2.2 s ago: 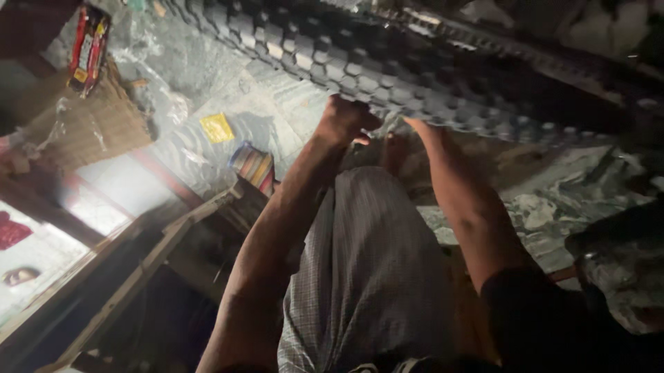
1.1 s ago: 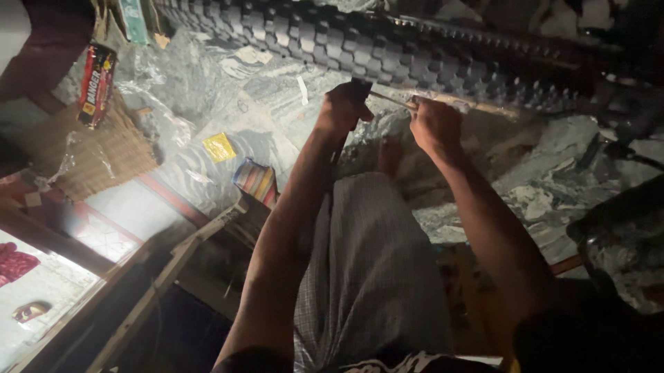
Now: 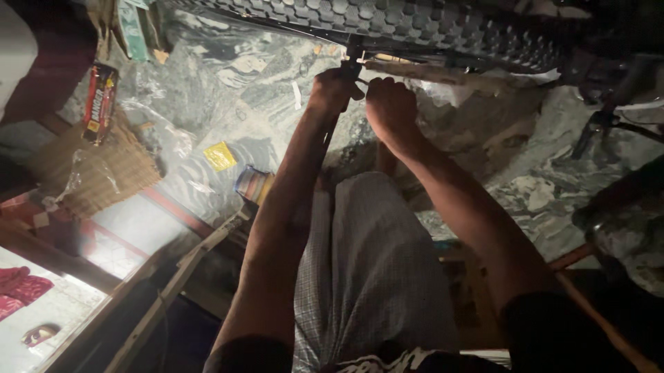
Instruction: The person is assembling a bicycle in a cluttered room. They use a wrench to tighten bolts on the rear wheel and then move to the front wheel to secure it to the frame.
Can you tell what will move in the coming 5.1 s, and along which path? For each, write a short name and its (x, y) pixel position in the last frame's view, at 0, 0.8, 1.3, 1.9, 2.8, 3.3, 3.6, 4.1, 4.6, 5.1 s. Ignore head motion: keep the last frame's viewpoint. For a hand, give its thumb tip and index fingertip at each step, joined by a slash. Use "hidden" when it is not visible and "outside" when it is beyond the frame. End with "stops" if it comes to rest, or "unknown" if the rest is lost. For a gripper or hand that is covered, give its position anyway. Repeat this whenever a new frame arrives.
bicycle with knobby black tires: (436, 29) (422, 56) (432, 32) (431, 37) (433, 40) (441, 31) (440, 37) (433, 60) (441, 38) (445, 32)
silver metal wrench: (365, 84) (386, 90) (370, 81) (376, 90) (382, 86) (381, 93) (385, 88) (393, 86) (380, 86) (375, 85)
left hand: (352, 89)/(350, 79) (358, 98)/(355, 94) (356, 84)/(358, 87) (357, 94)/(356, 90) (356, 80)/(354, 84) (359, 92)/(354, 93) (360, 94)/(355, 89) (364, 97)/(356, 96) (354, 82)/(353, 79) (360, 90)/(356, 86)
right hand: (375, 94)/(379, 94) (404, 95)/(407, 92) (381, 95)/(379, 81) (384, 95)/(394, 94) (391, 91)/(401, 93) (387, 101)/(405, 108) (397, 97)/(412, 99) (402, 89)/(409, 95) (381, 104)/(388, 87) (392, 104)/(391, 93)

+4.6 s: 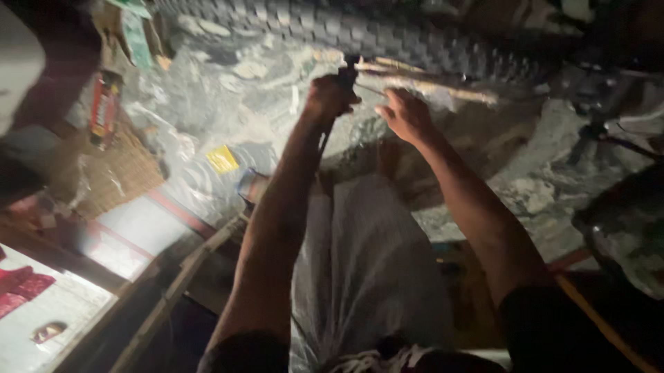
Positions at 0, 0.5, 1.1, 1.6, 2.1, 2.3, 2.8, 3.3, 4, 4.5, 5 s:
bicycle with knobby black tires: (436, 48) (440, 40) (431, 67) (432, 51) (441, 41) (438, 47) (435, 65) (424, 63) (447, 46) (586, 94) (501, 61)
silver metal wrench: (378, 92) (372, 93) (377, 95) (378, 91) (372, 96) (379, 95) (377, 93) (376, 88) (394, 189) (474, 135) (415, 122)
left hand: (352, 90)/(350, 87) (358, 97)/(353, 93) (356, 99)/(354, 98) (357, 99)/(355, 97) (353, 85)/(353, 95) (356, 85)/(353, 94) (353, 79)/(354, 94) (348, 82)/(351, 84) (309, 169)/(302, 158) (374, 161)/(359, 128) (439, 51)/(461, 16)
right hand: (379, 110)/(385, 94) (388, 111)/(388, 100) (383, 99)/(397, 98) (381, 97)/(397, 103) (391, 110)/(395, 107) (389, 105)/(396, 105) (387, 102)/(397, 103) (386, 94)/(397, 99) (382, 210)/(394, 222) (457, 152)/(465, 169) (390, 130)/(398, 135)

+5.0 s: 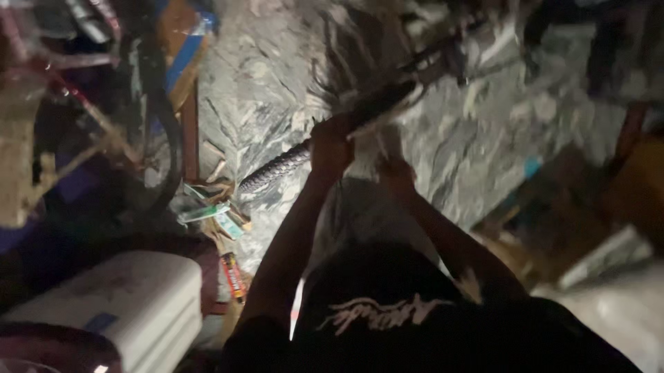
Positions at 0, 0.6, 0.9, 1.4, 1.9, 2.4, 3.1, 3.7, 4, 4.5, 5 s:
bicycle with knobby black tires: (373, 109) (361, 121) (346, 130) (360, 117) (362, 128) (377, 186) (407, 148) (410, 144) (401, 150) (408, 148) (411, 141)
silver metal wrench: (382, 148) (386, 194) (363, 197) (323, 187) (301, 198) (354, 241) (412, 179) (411, 168) (391, 194) (413, 177) (398, 171)
left hand: (347, 128)/(343, 114) (225, 209)/(219, 201) (245, 177)/(242, 177) (295, 155)/(297, 160) (312, 151)/(322, 153) (346, 211)/(353, 208) (406, 97)/(399, 100) (407, 103)/(411, 109) (405, 106)/(404, 108) (406, 111)/(403, 114) (401, 113)/(399, 118)
right hand: (373, 162)/(380, 161) (371, 201)/(367, 204) (350, 213)/(343, 212) (303, 190)/(303, 186) (285, 199)/(285, 192) (345, 241)/(350, 238) (403, 185)/(414, 184) (398, 172)/(409, 173) (382, 190)/(395, 193) (404, 177)/(417, 178) (389, 171)/(408, 178)

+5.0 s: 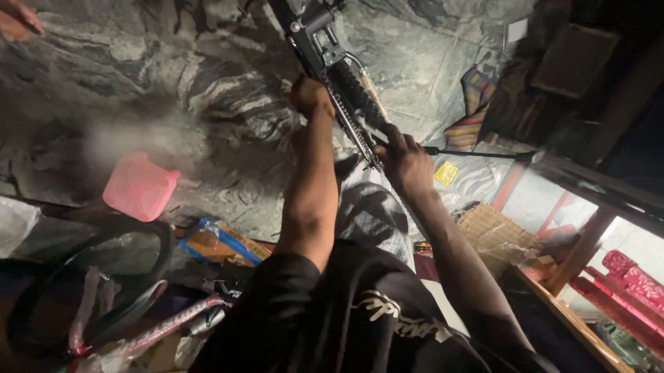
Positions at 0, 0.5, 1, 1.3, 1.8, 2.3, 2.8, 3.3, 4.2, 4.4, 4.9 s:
bicycle with knobby black tires: (348, 88) (340, 80) (341, 82) (348, 96) (352, 91) (343, 83) (334, 62) (338, 72) (339, 76) (332, 70) (344, 85)
silver metal wrench: (382, 137) (374, 115) (375, 126) (390, 154) (434, 158) (400, 122) (370, 121) (384, 143) (381, 139) (378, 143) (390, 163)
left hand: (310, 77)/(316, 79) (298, 90)/(301, 93) (302, 82)/(304, 85) (297, 71)/(301, 76) (304, 81)/(305, 90) (275, 32)/(285, 41) outside (320, 89)/(308, 93) (255, 3)/(267, 9) outside (318, 75)/(314, 85)
right hand: (380, 149)/(393, 124) (367, 140)/(388, 129) (371, 141)/(389, 138) (398, 168)/(406, 163) (440, 175)/(441, 175) (404, 138)/(408, 140) (375, 138)/(384, 141) (388, 164)/(396, 163) (390, 164)/(395, 162) (387, 167)/(393, 166) (397, 191)/(404, 180)

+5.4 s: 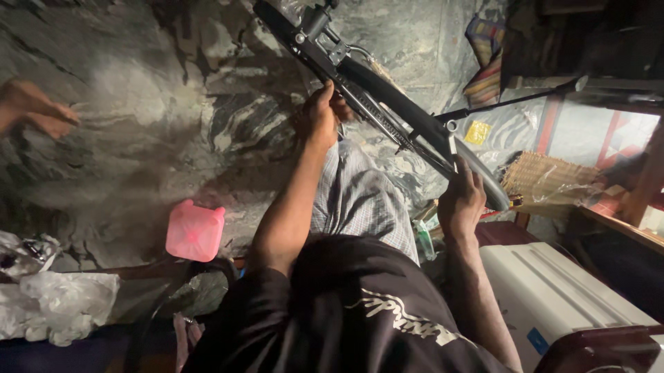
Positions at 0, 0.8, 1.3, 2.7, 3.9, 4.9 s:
bicycle with knobby black tires: (363, 83) (385, 96) (388, 99) (365, 115) (357, 117) (357, 104)
silver metal wrench: (453, 145) (478, 151) (440, 157) hidden hidden hidden
left hand: (328, 84)/(335, 94) (369, 111)/(368, 115) (382, 113)/(378, 111) (388, 88)/(392, 82) stops
right hand: (460, 177)/(459, 155) (471, 183)/(479, 163) (434, 183)/(441, 169) (368, 147)/(360, 143) (366, 135)/(363, 124) (371, 128)/(371, 136)

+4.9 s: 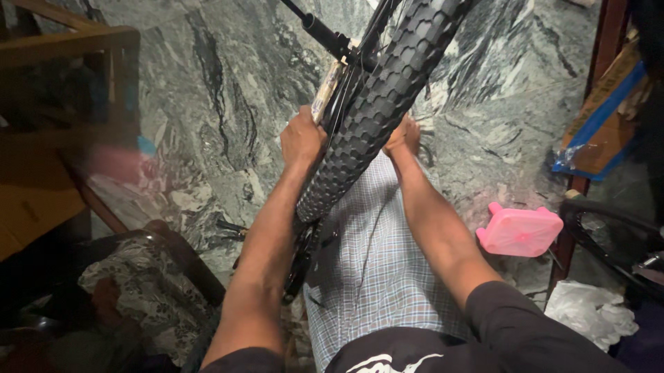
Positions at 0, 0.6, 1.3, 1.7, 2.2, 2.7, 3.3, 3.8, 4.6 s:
bicycle with knobby black tires: (348, 150) (339, 150) (356, 163) (356, 155) (334, 160) (277, 286) (267, 322) (278, 322) (368, 279)
silver metal wrench: hidden hidden hidden hidden (412, 199) (252, 224) (277, 192) (290, 182) (343, 161)
left hand: (318, 125)/(309, 117) (316, 120)/(307, 114) (317, 125)/(308, 117) (314, 121)/(308, 115) (298, 147)/(287, 141) (269, 339)/(266, 335) outside outside outside
right hand: (376, 107)/(387, 97) (379, 120)/(385, 119) (383, 106)/(362, 106) (393, 106)/(372, 106) (406, 218)/(400, 212) (279, 220)/(277, 213) (297, 189)/(295, 184) (313, 183)/(309, 176) (379, 200)/(370, 189)

